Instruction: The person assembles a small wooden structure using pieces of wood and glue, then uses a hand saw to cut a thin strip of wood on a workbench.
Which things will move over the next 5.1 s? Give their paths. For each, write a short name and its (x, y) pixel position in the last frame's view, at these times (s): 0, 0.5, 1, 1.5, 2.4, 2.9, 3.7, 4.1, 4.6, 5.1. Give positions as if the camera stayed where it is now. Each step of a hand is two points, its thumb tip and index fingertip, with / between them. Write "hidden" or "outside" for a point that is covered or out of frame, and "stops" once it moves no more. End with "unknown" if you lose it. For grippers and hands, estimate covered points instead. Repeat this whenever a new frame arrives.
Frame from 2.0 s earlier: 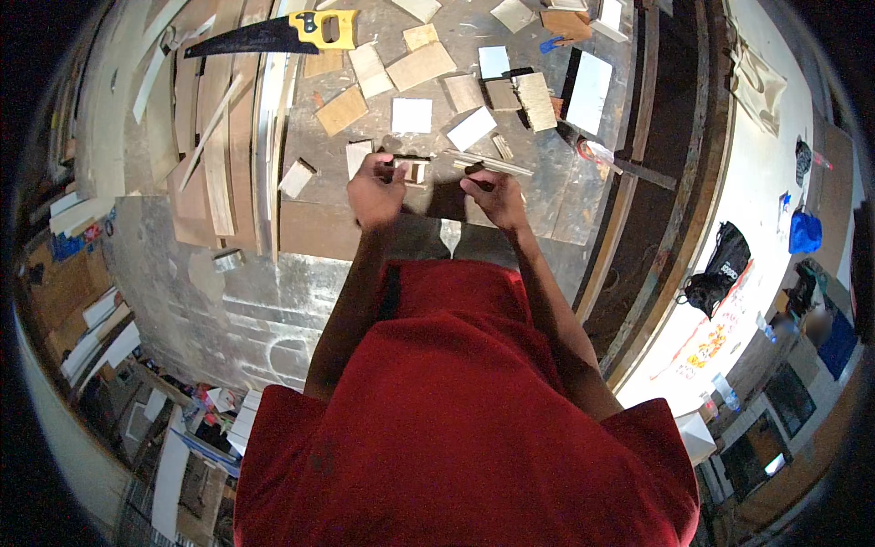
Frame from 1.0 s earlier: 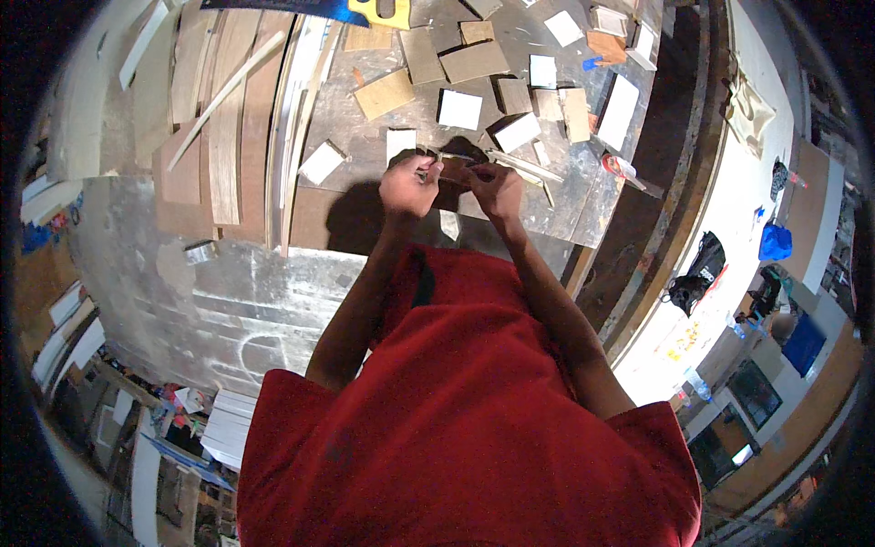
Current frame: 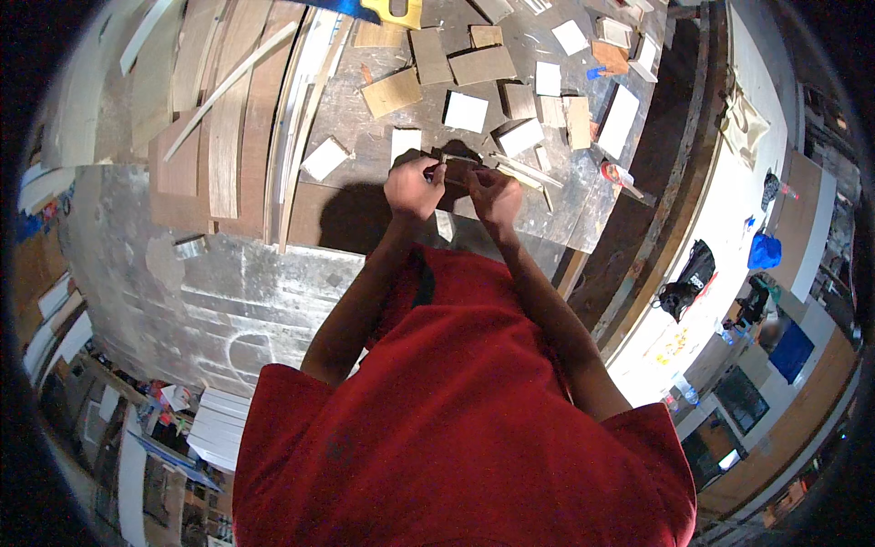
small open wooden box: (458, 171) (460, 171) (461, 170) (461, 171) (459, 169) (460, 170) (457, 169) (465, 167) (492, 166) (543, 178)
left hand: (443, 166)/(434, 163) (442, 166)/(434, 161) (444, 168)/(434, 161) (445, 168)/(435, 163) (445, 165)/(435, 163) (445, 165)/(436, 163) (447, 154)/(431, 159) (449, 152)/(437, 156) (468, 144)/(471, 153) (521, 148)/(526, 158)
right hand: (469, 172)/(475, 174) (467, 171)/(476, 176) (469, 172)/(477, 175) (470, 172)/(479, 175) (472, 175)/(474, 172) (471, 175)/(476, 173) (477, 175)/(476, 171) (483, 177)/(479, 171) (510, 182)/(511, 175) (556, 192)/(548, 171)

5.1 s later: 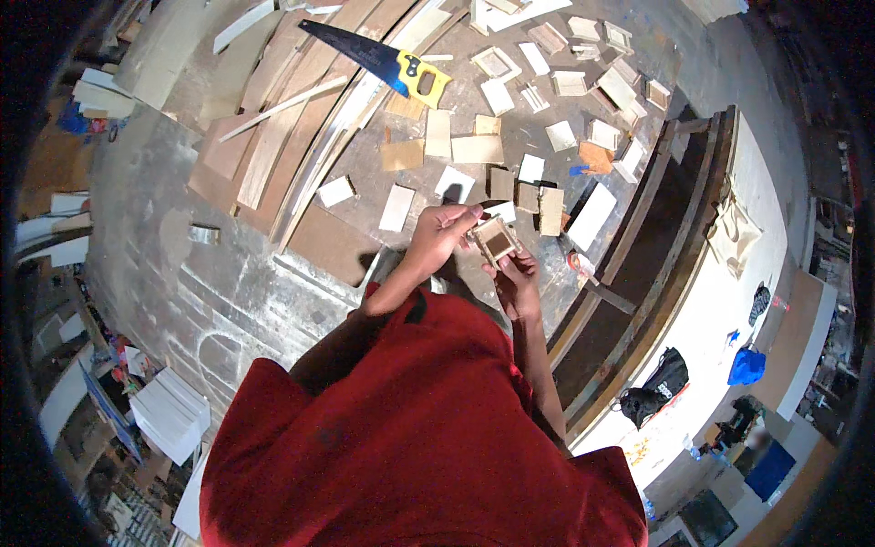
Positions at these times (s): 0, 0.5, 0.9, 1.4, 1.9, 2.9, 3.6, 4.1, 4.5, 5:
small open wooden box: (495, 241) (544, 253) (537, 218) (496, 178) (487, 198) (472, 265) (466, 255) (467, 252) stops
left hand: (477, 210)/(484, 222) (518, 225)/(523, 228) (508, 230)/(508, 196) (476, 216)/(476, 159) (473, 227)/(474, 179) (457, 268)/(463, 245) (454, 250)/(450, 235) (452, 240)/(452, 229) (454, 244)/(450, 223) (451, 231)/(443, 208)
right hand: (504, 255)/(503, 239) (543, 271)/(540, 233) (546, 240)/(538, 202) (520, 203)/(511, 170) (514, 219)/(503, 188) (485, 276)/(479, 263) (477, 260)/(474, 258) (482, 258)/(477, 256) (477, 256)/(479, 251) (507, 229)/(505, 208)

